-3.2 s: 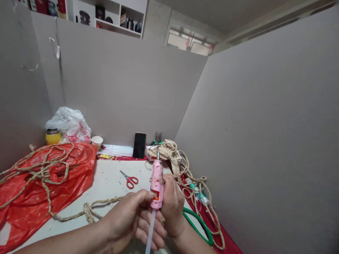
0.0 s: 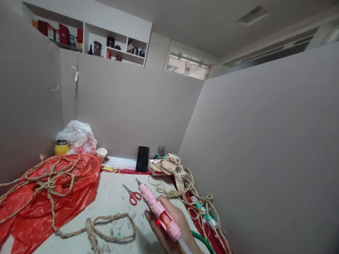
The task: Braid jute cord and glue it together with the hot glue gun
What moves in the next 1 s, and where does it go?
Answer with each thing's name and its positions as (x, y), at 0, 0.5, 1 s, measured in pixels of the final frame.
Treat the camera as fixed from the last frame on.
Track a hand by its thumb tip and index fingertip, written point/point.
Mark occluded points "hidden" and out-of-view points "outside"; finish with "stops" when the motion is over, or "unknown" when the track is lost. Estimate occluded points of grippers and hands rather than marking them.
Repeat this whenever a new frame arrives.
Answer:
right hand: (147, 214)/(153, 216) (151, 209)/(155, 217) (154, 213)/(158, 221)

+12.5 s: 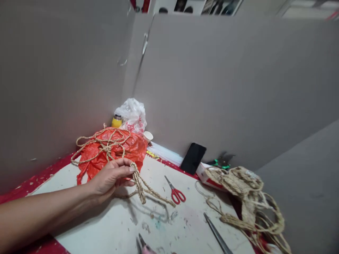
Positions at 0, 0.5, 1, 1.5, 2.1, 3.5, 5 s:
braided jute cord with coiled end: (138, 183) (151, 195) (177, 189) (166, 189) (172, 198) (179, 188) (182, 192)
left hand: (136, 170)/(132, 168) (155, 179)/(149, 171) (180, 171)/(174, 166) (175, 175)/(167, 170) (179, 178)/(173, 172) (182, 188)/(174, 180) (184, 200)/(180, 195)

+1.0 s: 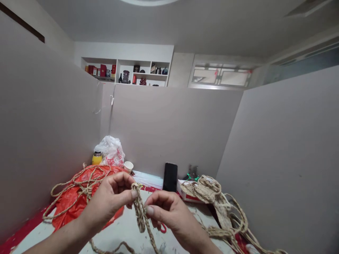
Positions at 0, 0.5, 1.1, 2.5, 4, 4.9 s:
braided jute cord with coiled end: (139, 208) (135, 212) (140, 220) (142, 207) (145, 210) (132, 190)
left hand: (139, 192)/(135, 190) (138, 197)/(134, 195) (141, 199)/(139, 196) (143, 206)/(138, 202) (146, 217)/(143, 213) (133, 194)/(130, 191)
right hand: (145, 209)/(147, 211) (138, 214)/(139, 210) (143, 221)/(137, 217) (143, 218)/(143, 203) (147, 222)/(148, 225) (158, 214)/(156, 202)

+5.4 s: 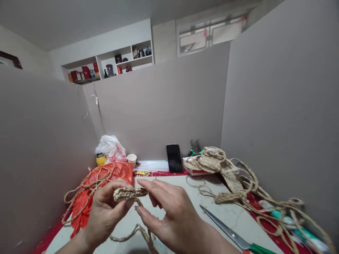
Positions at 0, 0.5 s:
left hand: (131, 198)/(129, 192) (136, 205)/(136, 195)
right hand: (143, 207)/(136, 187) (145, 205)/(136, 200)

